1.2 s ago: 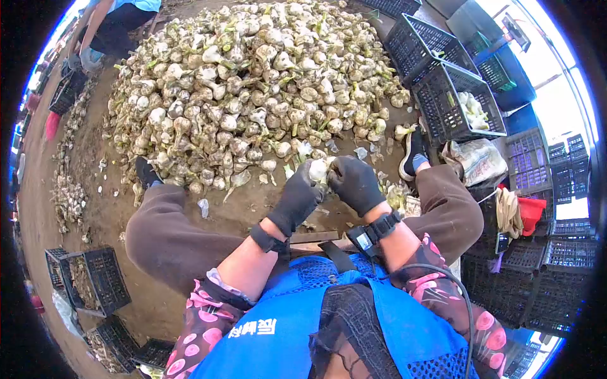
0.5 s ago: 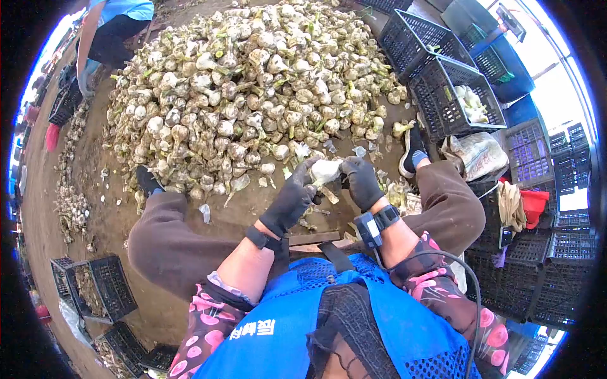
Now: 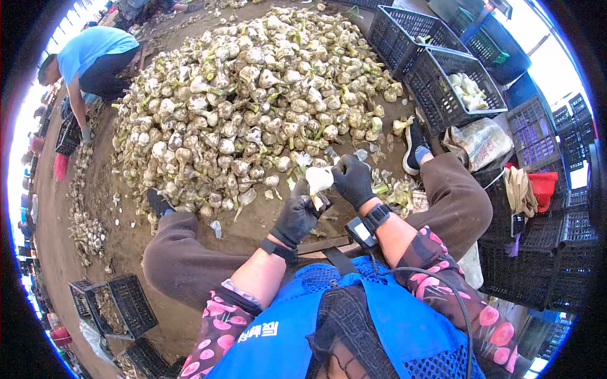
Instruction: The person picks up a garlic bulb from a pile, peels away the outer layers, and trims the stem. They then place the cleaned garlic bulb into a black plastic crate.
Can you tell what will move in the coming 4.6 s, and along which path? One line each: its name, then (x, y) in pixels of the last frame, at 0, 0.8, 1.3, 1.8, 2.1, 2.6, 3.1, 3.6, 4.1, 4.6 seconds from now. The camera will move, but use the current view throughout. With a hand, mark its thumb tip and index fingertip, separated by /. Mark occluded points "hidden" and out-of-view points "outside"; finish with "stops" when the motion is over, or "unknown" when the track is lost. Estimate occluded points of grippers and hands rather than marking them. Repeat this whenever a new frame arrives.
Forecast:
white garlic bulb: (319, 179) (315, 188) (341, 204) (449, 59) hidden hidden hidden hidden hidden hidden
garlic bulb with green stem: hidden hidden hidden hidden hidden hidden (341, 95) (307, 165) (322, 175) (329, 167)
left hand: (313, 200)/(317, 170) (329, 204)/(333, 187) (344, 215)/(347, 210) (346, 223)/(352, 211) (333, 215)/(338, 211) (303, 202)/(300, 191) (304, 177)/(302, 170) (286, 156)/(298, 156) (306, 178)/(311, 161) (310, 177)/(309, 150)
right hand: (332, 169)/(340, 169) (333, 180)/(330, 169) (337, 206)/(333, 191) (394, 114)/(391, 107) (293, 195)/(291, 178) (372, 153)/(377, 148) (335, 101)/(345, 86) (301, 180)/(309, 145) (314, 191)/(324, 154) (333, 173)/(329, 158)

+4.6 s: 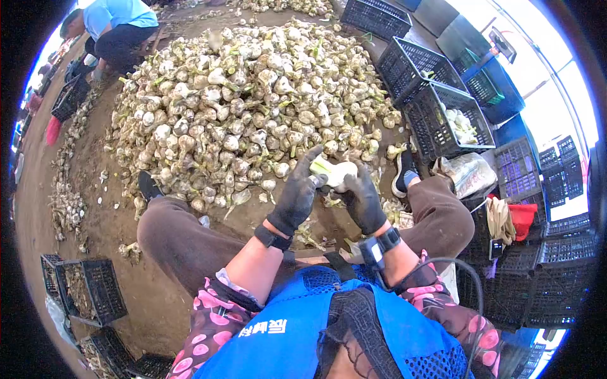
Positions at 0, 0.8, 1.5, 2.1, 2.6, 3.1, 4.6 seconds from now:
garlic bulb with green stem: (340, 174) (336, 194) (351, 197) (338, 185) (324, 182) (320, 183) (340, 200)
left hand: (322, 180)/(324, 156) (325, 202)/(343, 173) (319, 207)/(322, 205) (307, 206)/(301, 189) (330, 192)/(328, 176) (325, 197)/(317, 175) (335, 200)/(341, 173)
right hand: (342, 180)/(339, 166) (342, 182)/(327, 180) (349, 196)/(346, 188) (351, 176)/(338, 167) (337, 179)/(337, 173) (336, 183)/(341, 177) (356, 197)/(356, 183)

